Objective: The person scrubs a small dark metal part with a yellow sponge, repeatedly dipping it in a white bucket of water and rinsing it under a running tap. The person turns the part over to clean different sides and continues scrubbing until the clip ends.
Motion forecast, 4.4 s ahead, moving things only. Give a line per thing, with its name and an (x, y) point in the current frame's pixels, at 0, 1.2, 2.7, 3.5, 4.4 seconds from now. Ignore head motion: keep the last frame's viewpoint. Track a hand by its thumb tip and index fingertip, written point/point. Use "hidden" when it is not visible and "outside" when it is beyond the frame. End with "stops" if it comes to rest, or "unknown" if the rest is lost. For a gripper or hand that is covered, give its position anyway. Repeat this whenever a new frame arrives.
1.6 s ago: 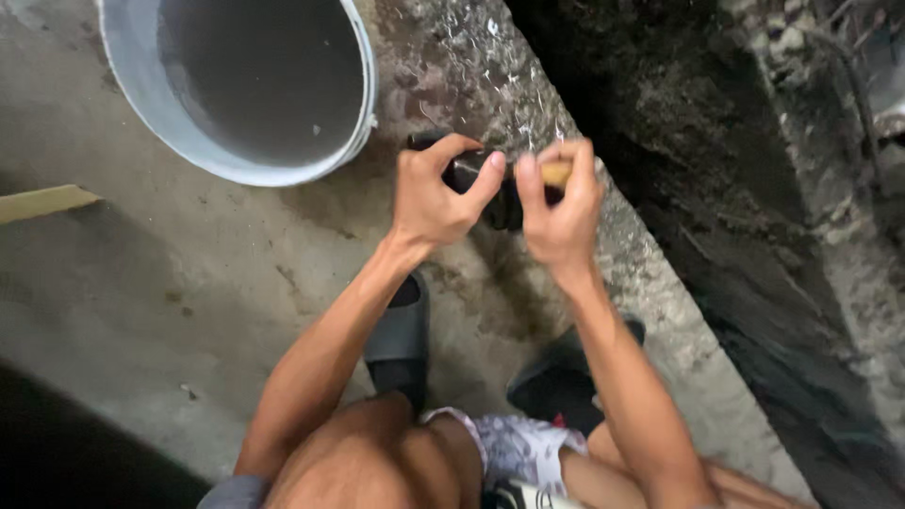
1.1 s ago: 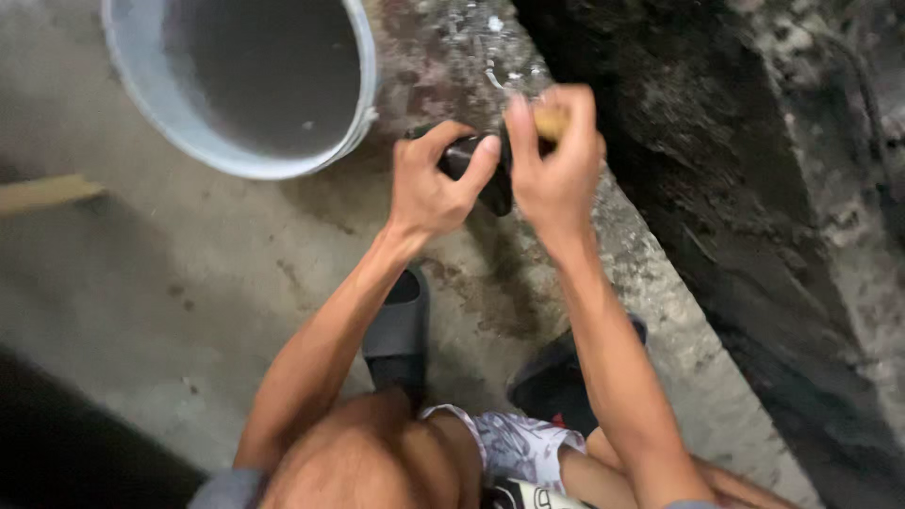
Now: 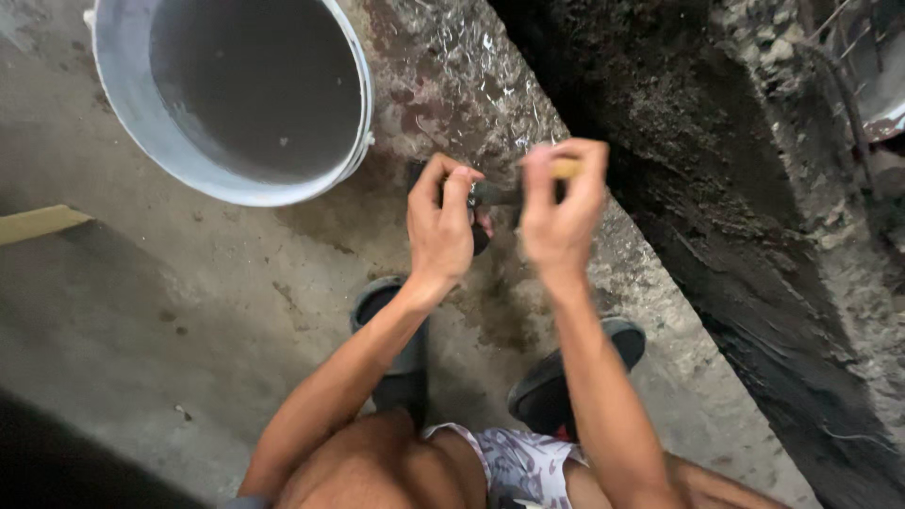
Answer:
small dark metal part: (471, 205) (477, 195) (480, 192) (457, 173) (437, 167)
yellow and black sponge: (560, 174) (532, 161) (545, 150) (558, 149) (509, 170)
left hand: (461, 172)/(475, 187) (456, 162)/(470, 174) (461, 150)/(470, 173) (440, 120)/(451, 143) (456, 143)/(459, 143)
right hand: (532, 154)/(543, 156) (518, 137)/(536, 143) (517, 118)/(536, 128) (570, 107)/(564, 100) (483, 203)/(513, 172)

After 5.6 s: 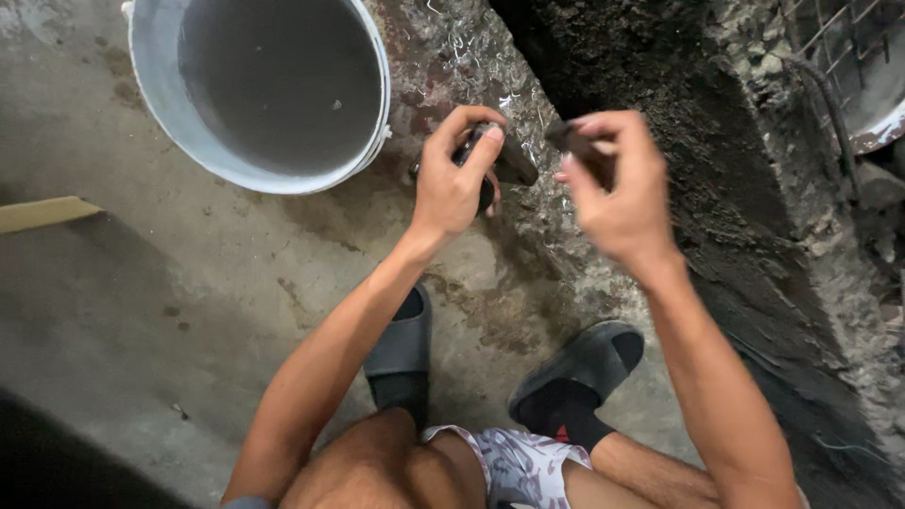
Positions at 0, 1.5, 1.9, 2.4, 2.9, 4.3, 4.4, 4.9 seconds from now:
small dark metal part: (484, 163) (478, 164) (482, 165) (487, 165) (459, 180) (368, 80) (368, 77) (361, 86)
yellow and black sponge: (583, 148) (518, 176) (564, 146) (552, 141) (595, 133) (370, 39) (354, 32) (344, 49)
left hand: (498, 132)/(502, 126) (476, 129)/(489, 140) (476, 129)/(494, 136) (480, 122)/(493, 132) (525, 196)/(496, 166) (369, 106)/(349, 101) (373, 105)/(351, 101) (374, 102)/(339, 71)
right hand: (559, 167)/(579, 130) (507, 179)/(529, 161) (532, 145)/(557, 134) (513, 174)/(535, 156) (567, 123)/(582, 119) (317, 41)/(337, 42) (301, 20)/(322, 35) outside/(311, 22)

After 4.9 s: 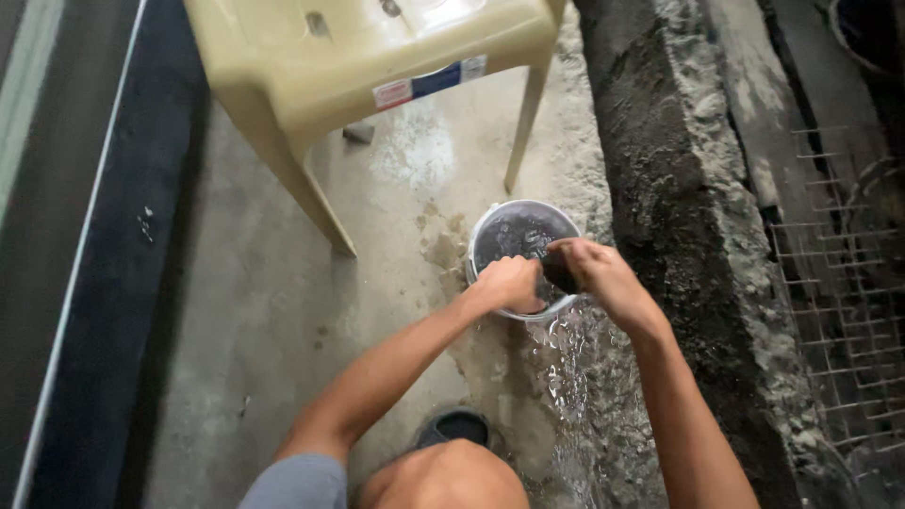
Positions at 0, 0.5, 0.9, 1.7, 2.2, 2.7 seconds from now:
small dark metal part: (537, 291) (561, 222) (719, 289) (688, 367) (720, 376) (771, 369)
yellow and black sponge: (561, 269) (636, 295) (710, 301) (708, 386) (758, 439) (838, 427)
left hand: (541, 303)/(528, 277) (635, 162)/(569, 206) (742, 300)/(673, 286) (673, 278)/(659, 304) (743, 344)/(718, 339) (807, 362)/(781, 333)
right hand: (574, 238)/(551, 250) (655, 279)/(626, 272) (733, 300)/(707, 282) (688, 372)/(705, 366) (758, 446)/(754, 424) (838, 426)/(866, 412)

